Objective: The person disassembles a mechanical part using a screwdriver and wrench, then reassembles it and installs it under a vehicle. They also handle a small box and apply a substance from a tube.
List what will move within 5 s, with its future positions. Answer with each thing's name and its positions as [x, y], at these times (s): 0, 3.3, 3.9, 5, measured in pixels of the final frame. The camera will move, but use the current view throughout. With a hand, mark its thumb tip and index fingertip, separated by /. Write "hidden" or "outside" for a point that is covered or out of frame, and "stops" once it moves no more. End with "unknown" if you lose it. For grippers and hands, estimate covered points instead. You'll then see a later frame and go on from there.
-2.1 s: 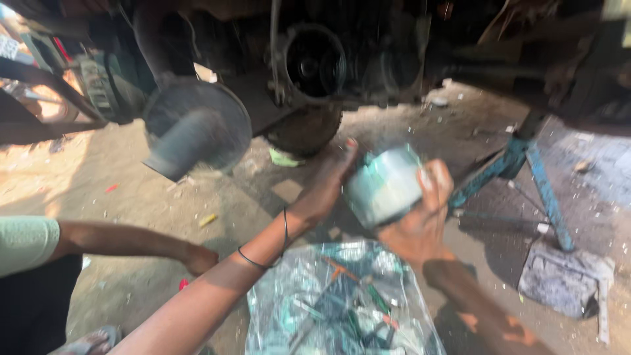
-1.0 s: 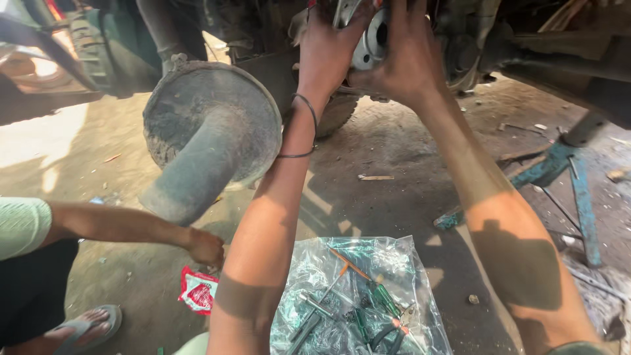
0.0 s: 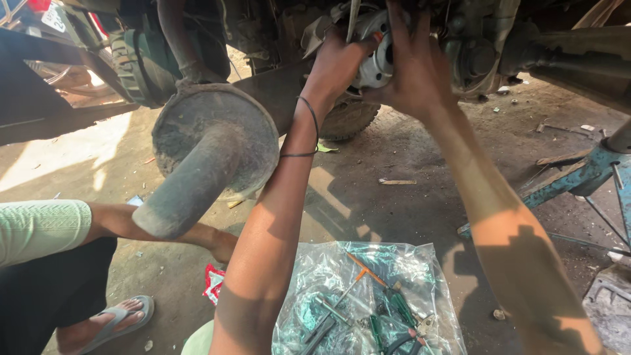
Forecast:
silver metal flywheel rotor: [375, 51] [372, 34] [361, 31] hidden
left hand: [373, 38]/[357, 39] [367, 20]/[317, 41] [326, 2]/[311, 27] unknown

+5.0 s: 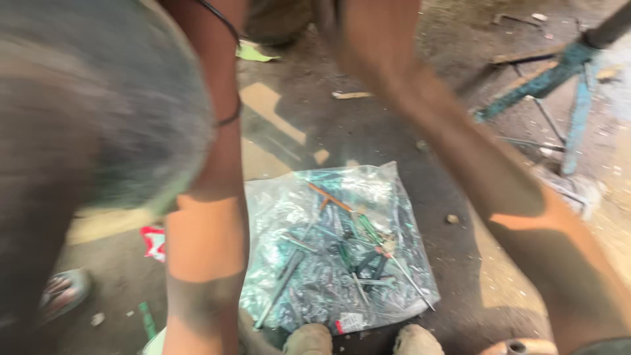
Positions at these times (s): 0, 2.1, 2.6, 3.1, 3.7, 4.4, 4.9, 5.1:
long green-handled screwdriver: [383, 247] [500, 66] [457, 68] [486, 78] hidden [610, 64] [414, 43] [447, 57]

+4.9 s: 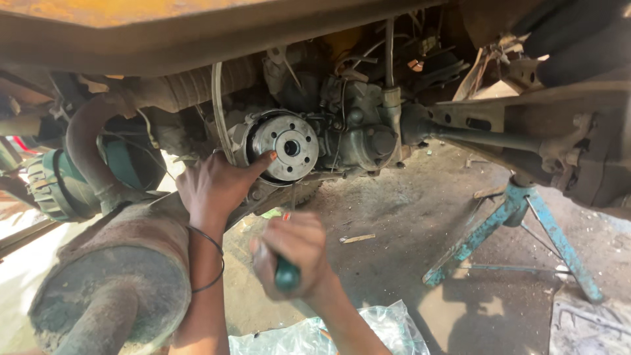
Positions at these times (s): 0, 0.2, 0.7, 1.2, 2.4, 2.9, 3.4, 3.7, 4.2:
long green-handled screwdriver: [287, 256] [300, 267] [448, 247] [447, 252] outside stops
right hand: [262, 246]/[274, 253] [276, 246]/[282, 249] [546, 262]/[503, 266] [558, 210]/[525, 211] [319, 333]/[324, 333] outside outside outside outside

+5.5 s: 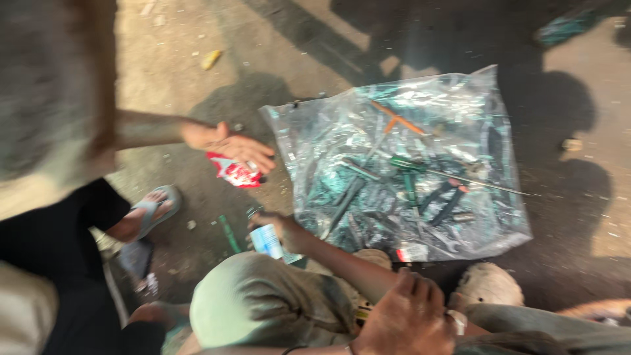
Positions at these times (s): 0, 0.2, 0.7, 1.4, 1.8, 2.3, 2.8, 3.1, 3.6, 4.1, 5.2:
small blue and white adhesive box: [265, 240] [294, 211] [422, 143] [434, 141] [426, 149] [479, 140] [452, 133] [401, 143] [395, 115] [395, 93] [400, 123]
dark metal bolt: [252, 212] [276, 184] [391, 118] [405, 97] [411, 96] [384, 63] [394, 84] [396, 73] [400, 52] [404, 27] [381, 19]
left hand: [447, 327]/[442, 300] [423, 315]/[421, 294] [400, 114]/[387, 116] [418, 106]/[408, 99] [418, 102]/[403, 99] [390, 50]/[373, 65] [407, 87]/[409, 84] [417, 93]/[433, 110] [406, 68]/[425, 79] [396, 45]/[415, 48] [371, 35]/[386, 42]
right hand: [257, 216]/[253, 226] [280, 188]/[277, 192] [404, 126]/[406, 122] [417, 117]/[424, 106] [416, 115]/[420, 103] [528, 95]/[500, 102] [502, 91]/[488, 87] [438, 88]/[433, 81] [444, 86]/[447, 81] [410, 102]/[409, 92] [409, 108]/[423, 111]

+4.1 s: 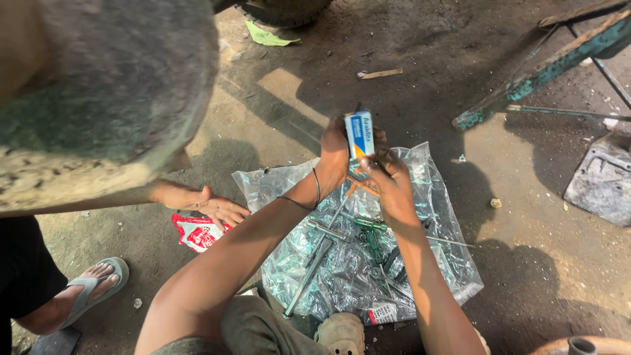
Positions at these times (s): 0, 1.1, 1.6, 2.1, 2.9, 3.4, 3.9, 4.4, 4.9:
small blue and white adhesive box: [360, 135] [364, 152] [384, 152] [391, 149] [389, 131] [376, 153] [384, 155] [368, 164] [358, 169]
dark metal bolt: [357, 106] [338, 100] [367, 87] [396, 105] [385, 93] [375, 107] [366, 102] [351, 111] [363, 119]
left hand: [352, 119]/[367, 122] [332, 111]/[344, 117] [353, 94]/[372, 108] [377, 118]/[391, 129] [368, 97]/[394, 102] [358, 114]/[375, 124] [355, 104]/[365, 123] [338, 113]/[349, 131] [352, 120]/[361, 132]
right hand: [367, 163]/[365, 155] [367, 167]/[379, 169] [396, 171]/[411, 182] [394, 167]/[408, 176] [402, 157]/[397, 159] [390, 163]/[384, 161] [394, 154]/[398, 146] [387, 156]/[381, 158] [380, 163]/[375, 162]

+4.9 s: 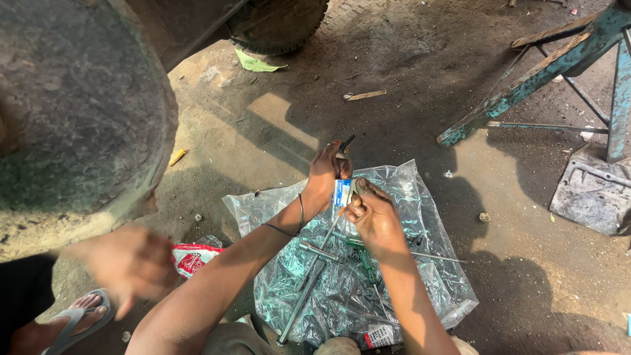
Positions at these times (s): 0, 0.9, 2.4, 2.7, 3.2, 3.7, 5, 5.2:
small blue and white adhesive box: [343, 192] [339, 186] [318, 187] [321, 191] [329, 189] [345, 175] [308, 237] [304, 239]
dark metal bolt: [346, 143] [328, 136] [314, 155] [316, 158] [317, 161] [335, 138] hidden hidden
small adhesive tube: hidden hidden hidden hidden hidden hidden [353, 219] [375, 219]
left hand: [336, 145]/[345, 156] [319, 143]/[321, 144] [309, 149]/[309, 159] [310, 150]/[310, 165] [314, 153]/[315, 162] [338, 147]/[339, 146] [349, 209]/[339, 227] [347, 214]/[331, 226]
right hand: [364, 186]/[359, 185] [344, 195]/[352, 190] [326, 208]/[327, 193] [325, 212]/[328, 194] [339, 201]/[344, 200] [355, 203]/[353, 204] [355, 225]/[352, 221] [382, 211]/[379, 209]

